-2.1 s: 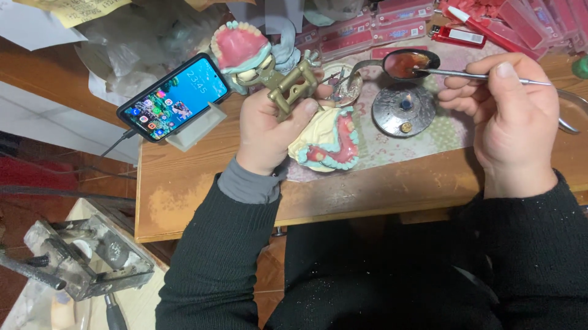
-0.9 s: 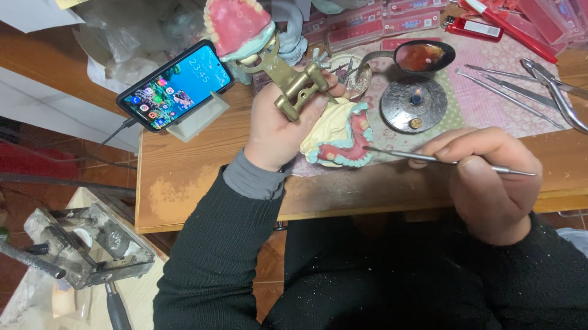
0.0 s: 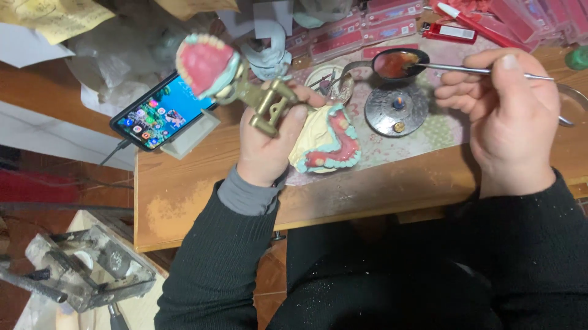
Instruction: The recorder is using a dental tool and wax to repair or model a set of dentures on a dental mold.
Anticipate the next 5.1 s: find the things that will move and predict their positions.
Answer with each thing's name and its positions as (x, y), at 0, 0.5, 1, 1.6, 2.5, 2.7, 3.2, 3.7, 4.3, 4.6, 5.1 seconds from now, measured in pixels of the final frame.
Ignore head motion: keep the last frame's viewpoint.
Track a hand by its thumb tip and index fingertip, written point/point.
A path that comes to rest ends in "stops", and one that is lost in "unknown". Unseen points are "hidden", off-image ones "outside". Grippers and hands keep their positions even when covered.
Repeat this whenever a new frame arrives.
brass articulator with denture molds: (274, 108) (275, 121) (272, 131) (272, 131) (271, 123) (273, 116) (273, 113) (278, 110) stops
metal wax spatula: (480, 72) (482, 77) (421, 152) (424, 156) (479, 69) (476, 68) (435, 126) (433, 133) (439, 134) (438, 139) (481, 97)
left hand: (303, 112)/(301, 92) (310, 116)/(301, 105) (308, 120)/(296, 109) (311, 122)/(296, 111) (306, 116)/(300, 103) (306, 113)/(303, 99) stops
right hand: (506, 55)/(475, 58) (511, 62)/(479, 67) (440, 151)/(415, 148) (440, 156)/(420, 153) (503, 55)/(479, 57) (498, 49)/(472, 57) (463, 104)/(442, 116) (449, 126)/(430, 124) (446, 128)/(434, 123) (446, 135)/(433, 126) (514, 83)/(481, 87)

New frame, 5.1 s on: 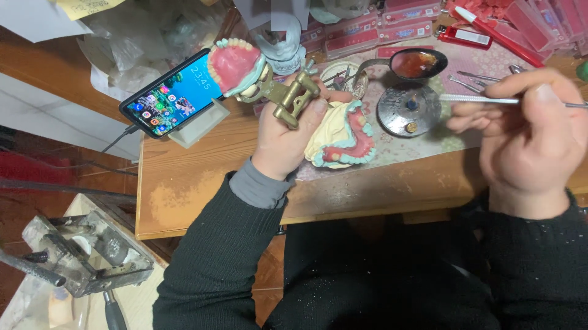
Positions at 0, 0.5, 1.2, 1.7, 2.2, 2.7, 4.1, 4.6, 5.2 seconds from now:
brass articulator with denture molds: (295, 101) (293, 94) (294, 93) (295, 93) (297, 93) (298, 95) (304, 96) stops
metal wax spatula: (503, 101) (485, 102) (484, 104) (485, 105) (483, 109) (483, 111) (446, 164) (448, 169) (444, 178)
left hand: (324, 108)/(321, 93) (324, 102)/(323, 91) (324, 102)/(325, 91) (325, 103)/(327, 92) (325, 103)/(327, 93) (326, 103)/(329, 95) stops
right hand: (539, 89)/(504, 91) (503, 91)/(485, 92) (499, 94)/(484, 94) (499, 96)/(477, 94) (490, 103)/(476, 99) (494, 105)/(476, 100) (444, 169)/(428, 162) (442, 173)/(425, 167) (435, 182)/(420, 177)

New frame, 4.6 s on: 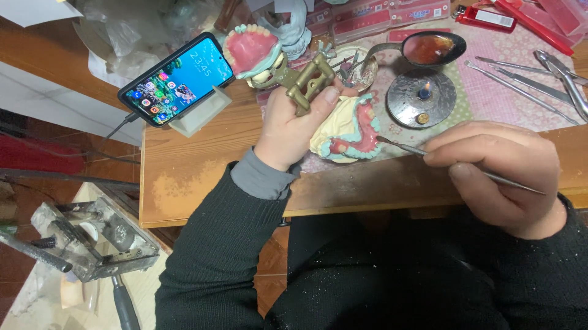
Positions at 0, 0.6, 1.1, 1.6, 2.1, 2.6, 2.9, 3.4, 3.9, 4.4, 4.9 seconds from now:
brass articulator with denture molds: (310, 84) (309, 85) (302, 90) (299, 95) (285, 108) (290, 128) (296, 143) (304, 161) (303, 165) (303, 163) (304, 160)
metal wax spatula: (460, 166) (456, 175) (454, 180) (462, 169) (451, 164) (513, 55) (515, 56) (475, 125) (453, 144) (453, 146) (500, 112)
left hand: (334, 95)/(338, 88) (334, 94)/(338, 85) (330, 99)/(334, 82) (329, 106)/(334, 80) (322, 111)/(327, 94) (336, 148)/(314, 105) (341, 187)/(316, 117) (355, 186)/(313, 126) (353, 186)/(309, 131) (353, 184)/(309, 129) (353, 177)/(311, 128)
right hand: (453, 170)/(435, 163) (446, 180)/(429, 174) (443, 184)/(425, 180) (446, 179)/(434, 174) (447, 169)/(433, 166) (538, 35)/(513, 41) (537, 37)/(513, 45) (489, 121)/(474, 121) (468, 146)/(449, 143) (463, 148)/(448, 144) (520, 115)/(504, 110)

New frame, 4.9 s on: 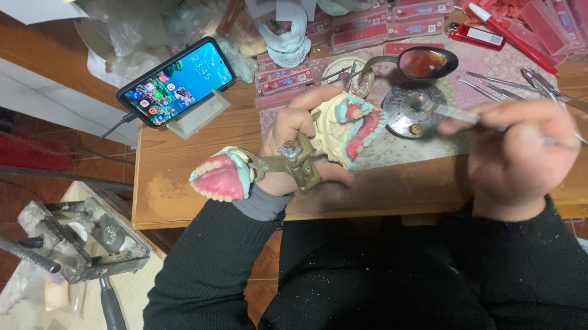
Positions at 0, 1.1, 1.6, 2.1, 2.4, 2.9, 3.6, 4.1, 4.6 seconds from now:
brass articulator with denture molds: (302, 164) (305, 159) (300, 156) (301, 158) (304, 160) (304, 161) (302, 162) (304, 159) (303, 138)
metal wax spatula: (492, 124) (447, 133) (440, 139) (438, 146) (433, 156) (434, 161) (441, 160) (504, 118) (488, 112)
left hand: (350, 182)/(310, 132) (352, 186)/(313, 128) (346, 187)/(309, 127) (348, 188)/(310, 128) (348, 190)/(314, 130) (349, 188)/(317, 131) (347, 190)/(315, 132) (344, 194)/(312, 132) (335, 191)/(311, 112)
right hand: (509, 127)/(496, 123) (459, 140)/(444, 132) (453, 145)/(436, 138) (442, 152)/(433, 145) (438, 169)/(422, 154) (435, 170)/(423, 161) (442, 162)/(431, 159) (537, 110)/(510, 111) (507, 101)/(482, 105)

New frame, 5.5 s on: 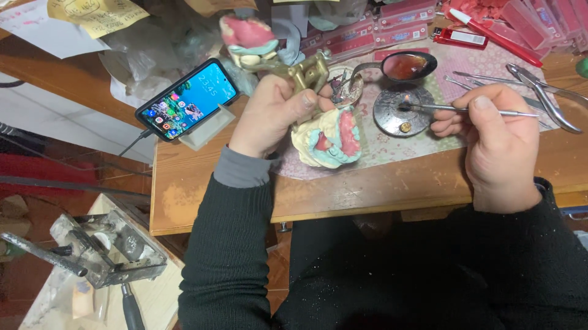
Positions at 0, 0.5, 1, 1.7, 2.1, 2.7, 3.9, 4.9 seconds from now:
brass articulator with denture molds: (308, 81) (319, 100) (320, 102) (318, 104) (322, 103) (320, 102) (315, 109) (309, 108)
metal wax spatula: (467, 110) (466, 115) (467, 114) (464, 112) (462, 112) (403, 159) (394, 177) (397, 179)
left hand: (316, 99)/(326, 89) (327, 116)/(329, 125) (318, 109)/(326, 133) (312, 101)/(324, 133) (316, 101)/(323, 134) (316, 102)/(318, 135) (312, 105)/(315, 140) (301, 105)/(315, 141)
right hand: (478, 99)/(467, 101) (475, 103)/(465, 104) (475, 105)/(465, 104) (476, 104)/(466, 102) (475, 103)/(464, 102) (397, 162)/(388, 153) (384, 188)/(372, 173) (389, 191)/(380, 178)

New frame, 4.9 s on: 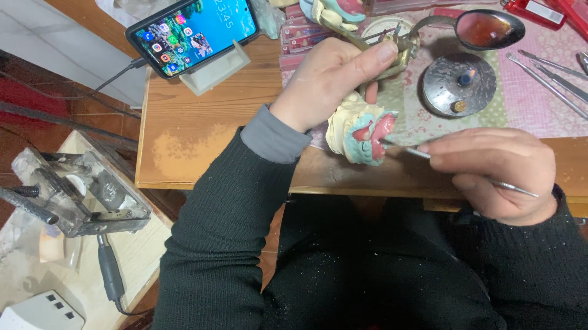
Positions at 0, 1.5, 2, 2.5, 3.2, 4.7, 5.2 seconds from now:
brass articulator with denture molds: (384, 62) (388, 59) (390, 58) (390, 55) (373, 56) (365, 48) (360, 46)
metal wax spatula: (459, 168) (460, 156) (466, 156) (468, 155) outside (492, 127) (493, 125)
left hand: (385, 54)/(371, 107) (385, 53)/(372, 105) (382, 50)/(375, 100) (380, 48)/(379, 99) (384, 86)/(400, 62) (374, 66)/(395, 54) (369, 64)/(391, 48)
right hand: (446, 180)/(437, 163) (445, 169)/(438, 150) (454, 162)/(447, 148) (458, 167)/(449, 150) outside (503, 128)/(482, 122) (516, 120)/(497, 121)

